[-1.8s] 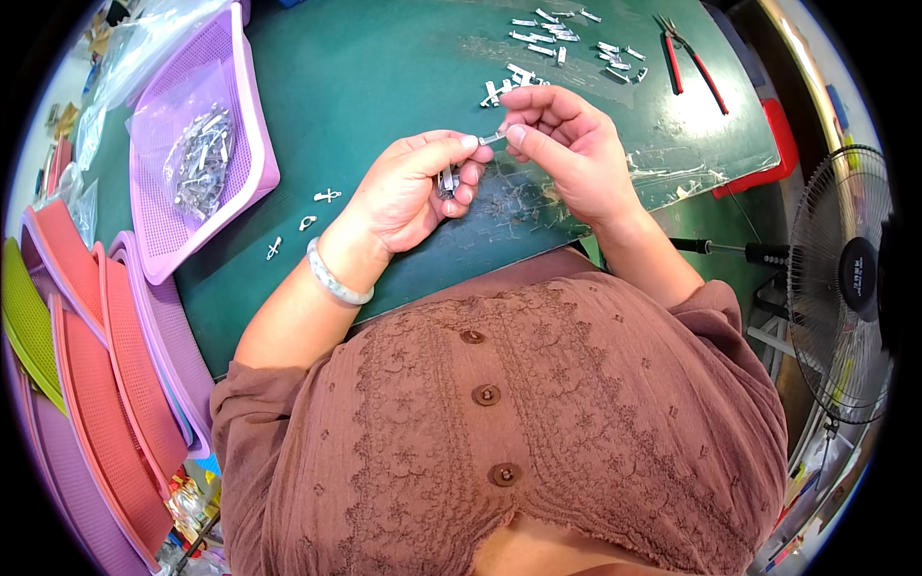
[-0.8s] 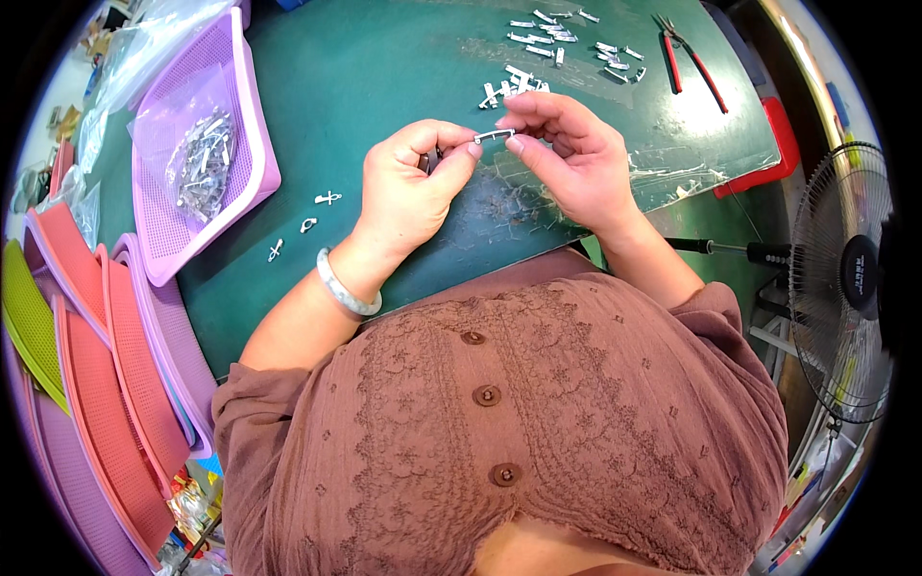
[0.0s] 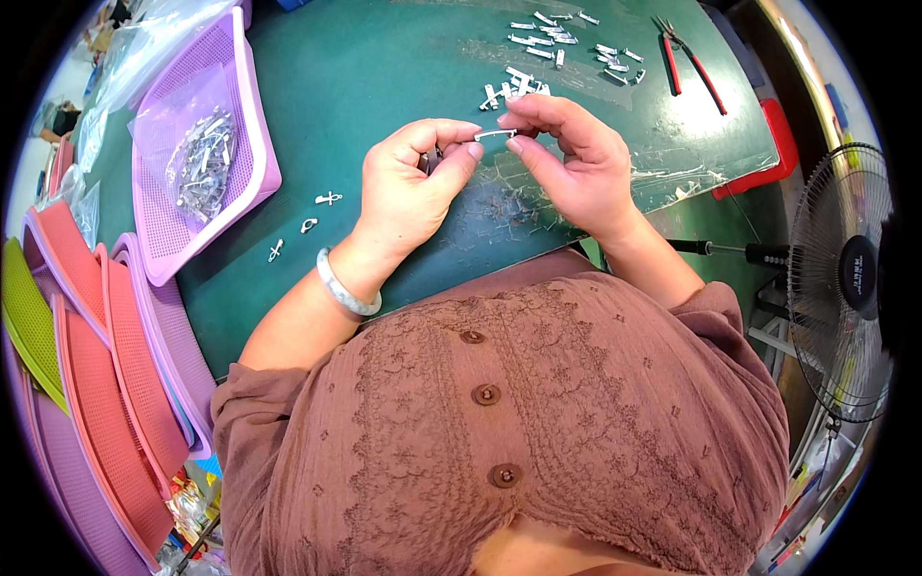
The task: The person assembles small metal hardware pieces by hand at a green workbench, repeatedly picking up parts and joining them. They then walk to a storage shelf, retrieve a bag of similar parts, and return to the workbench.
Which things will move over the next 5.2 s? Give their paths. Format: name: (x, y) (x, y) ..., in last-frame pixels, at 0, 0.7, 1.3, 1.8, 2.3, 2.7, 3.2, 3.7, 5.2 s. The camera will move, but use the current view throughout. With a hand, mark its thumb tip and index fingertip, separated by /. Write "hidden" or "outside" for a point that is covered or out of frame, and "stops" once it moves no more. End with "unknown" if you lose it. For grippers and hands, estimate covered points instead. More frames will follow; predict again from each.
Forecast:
bunch of small metal clips: (429, 160) (430, 160) (431, 159) (431, 159) (431, 159) (431, 158) (429, 157) (430, 157) (440, 180)
left hand: (474, 149)/(478, 134) (477, 149)/(480, 137) (477, 147)/(477, 140) (479, 151)/(475, 147) (479, 148)/(478, 147) (474, 146)/(477, 142) (477, 149)/(480, 136) (477, 149)/(481, 134) (454, 138)/(472, 140)
right hand: (517, 142)/(512, 104) (515, 144)/(510, 105) (516, 135)/(510, 98) (517, 136)/(508, 100) (516, 137)/(507, 101) (514, 139)/(510, 98) (515, 142)/(515, 93) (516, 141)/(513, 95) (520, 104)/(497, 71)

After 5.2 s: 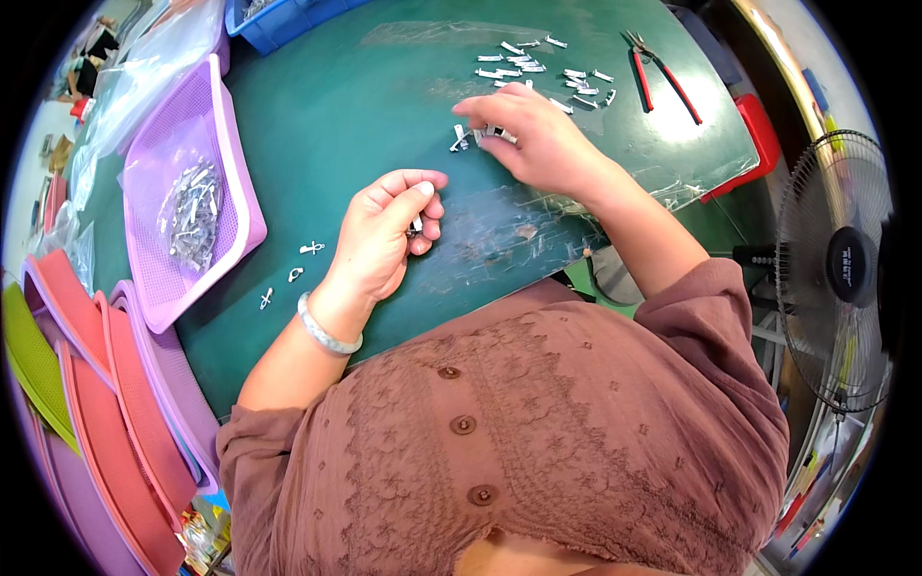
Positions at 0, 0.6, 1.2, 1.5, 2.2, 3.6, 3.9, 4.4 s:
bunch of small metal clips: (415, 226) (419, 228) (413, 227) (410, 232) (412, 219) (406, 207) (407, 209) (408, 214)
small silver metal clip: (478, 137) (444, 146) (434, 165) (443, 173) (440, 182) (416, 186) hidden hidden
left hand: (426, 184)/(444, 184) (432, 181)/(454, 183) (428, 175)/(442, 185) (426, 177)/(441, 195) (412, 170)/(445, 196) (402, 171)/(424, 175) (402, 172)/(423, 178) (417, 173)/(428, 172)
right hand: (489, 142)/(464, 111) (444, 128)/(429, 95) (450, 157)/(436, 117) (463, 165)/(443, 124) (465, 172)/(450, 129) (492, 144)/(471, 101) (474, 152)/(449, 116) (473, 155)/(452, 112)

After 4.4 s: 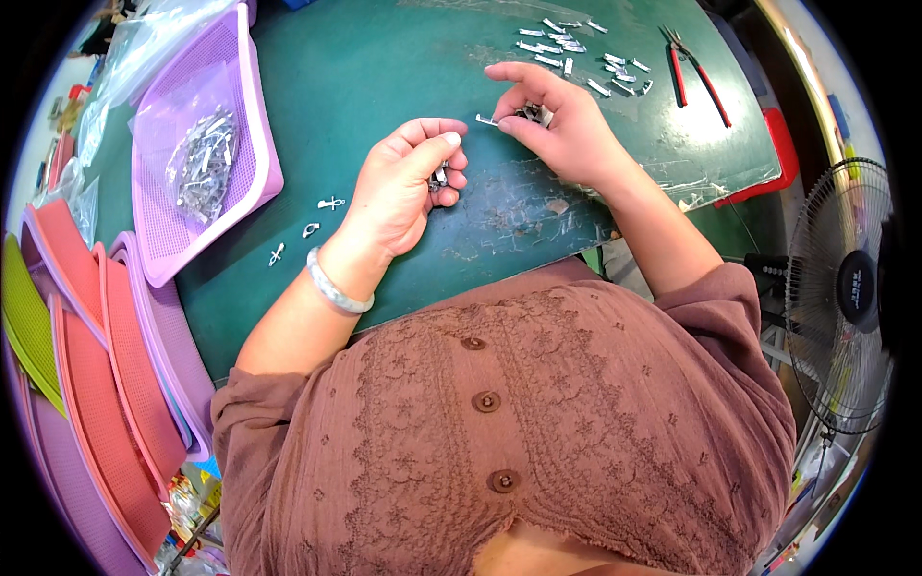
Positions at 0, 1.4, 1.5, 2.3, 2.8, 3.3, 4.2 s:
bunch of small metal clips: (438, 176) (422, 155) (422, 155) (426, 154) (442, 168) (442, 180) (441, 182)
small silver metal clip: (487, 121) (482, 129) (483, 130) (483, 137) (451, 154) hidden hidden
small silver metal clip: hidden hidden hidden hidden (511, 118) (498, 120) (482, 143)
left hand: (452, 134)/(462, 135) (466, 145)/(470, 128) (467, 147)/(471, 128) (470, 148)/(472, 134) (430, 129)/(450, 131) (456, 137)/(465, 133) (463, 136)/(471, 133)
right hand: (509, 123)/(493, 78) (509, 136)/(502, 80) (509, 136)/(503, 80) (534, 118)/(526, 66) (535, 128)/(513, 83) (518, 130)/(508, 78) (512, 141)/(491, 101)

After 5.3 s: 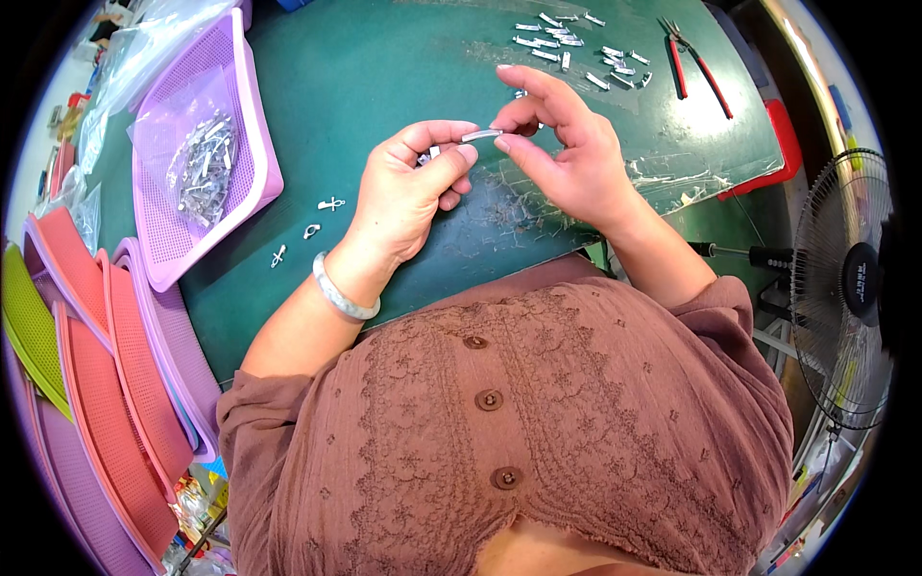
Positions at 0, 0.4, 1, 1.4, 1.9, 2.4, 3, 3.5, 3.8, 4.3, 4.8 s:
bunch of small metal clips: (428, 156) (427, 155) (440, 175) (445, 183) (448, 189) (439, 156) (449, 190) stops
small silver metal clip: hidden hidden (530, 132) (524, 128) (522, 128) (502, 132) (478, 166) (486, 133) stops
left hand: (469, 149)/(475, 133) (468, 148)/(473, 133) (443, 135)/(457, 134) (459, 143)/(472, 142) (470, 149)/(478, 148) (480, 148)/(485, 133) (478, 141)/(477, 151) (466, 137)/(473, 154) stops
right hand: (508, 140)/(504, 76) (531, 124)/(523, 68) (565, 126)/(540, 90) (545, 124)/(521, 95) (542, 126)/(513, 95) (524, 136)/(497, 86) (489, 161)/(463, 130) (497, 130)/(482, 122) (500, 130)/(485, 123) (507, 132)/(490, 101) (511, 129)/(497, 93)

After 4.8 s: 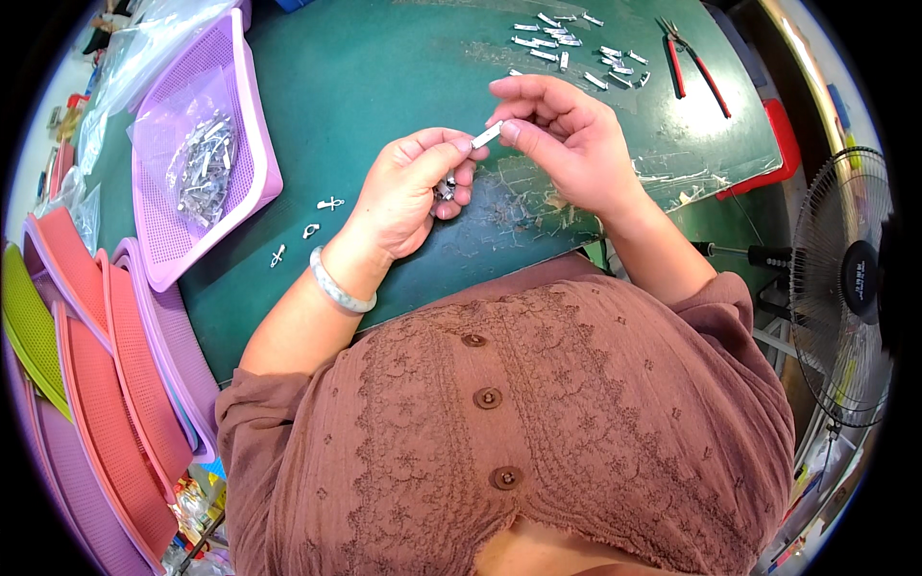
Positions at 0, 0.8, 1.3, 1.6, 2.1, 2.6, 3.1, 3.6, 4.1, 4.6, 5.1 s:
bunch of small metal clips: (445, 187) (437, 182) (441, 187) (444, 190) (442, 190) (442, 185) (447, 190) (445, 188) (433, 157) (444, 189) (438, 178)
small silver metal clip: (487, 135) (479, 138) (484, 139) (487, 134) (491, 137) (492, 140) (493, 142) (485, 144) (488, 145) (486, 146) (471, 151)
left hand: (465, 139)/(478, 153) (453, 136)/(462, 159) (458, 137)/(465, 155) (466, 141)/(472, 153) (469, 144)/(472, 147) (462, 141)/(475, 140) (470, 143)/(478, 148) (466, 143)/(476, 143) (474, 147)/(476, 145) (465, 140)/(474, 142) (448, 135)/(461, 140)
right hand: (509, 128)/(496, 93) (506, 127)/(489, 104) (506, 128)/(489, 103) (510, 130)/(494, 96) (515, 136)/(499, 95) (515, 139)/(506, 90) (513, 142)/(502, 93) (506, 149)/(496, 98) (506, 151)/(492, 103) (504, 154)/(496, 101) (523, 136)/(515, 86)

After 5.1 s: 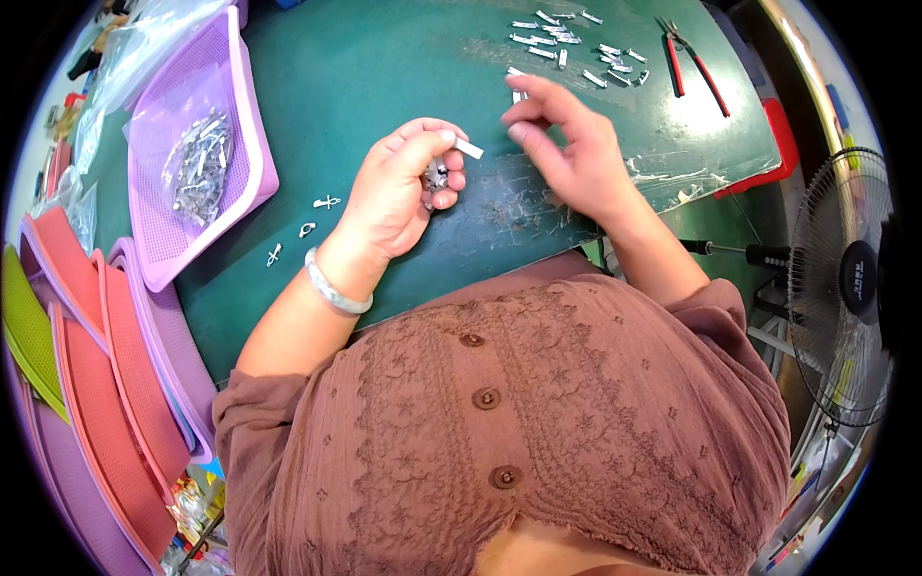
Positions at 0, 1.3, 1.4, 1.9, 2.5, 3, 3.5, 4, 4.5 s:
bunch of small metal clips: (435, 176) (432, 179) (432, 179) (437, 184) (429, 166) (422, 149) (422, 151) (423, 151) (427, 163)
small silver metal clip: hidden (495, 124) (491, 125) (477, 137) (474, 134) (474, 133) (477, 130) (476, 135) hidden
left hand: (445, 132)/(458, 137) (455, 137)/(463, 140) (454, 137)/(462, 139) (463, 139)/(467, 139) (456, 135)/(459, 134) (462, 140)/(465, 134) (462, 141)/(467, 132) (468, 145)/(468, 132) (423, 124)/(436, 134)
right hand: (521, 134)/(513, 83) (505, 113)/(474, 80) (507, 115)/(477, 82) (500, 134)/(470, 81) (507, 125)/(483, 82) (498, 131)/(487, 84) (501, 135)/(499, 69) (520, 125)/(515, 63) (544, 126)/(520, 88)

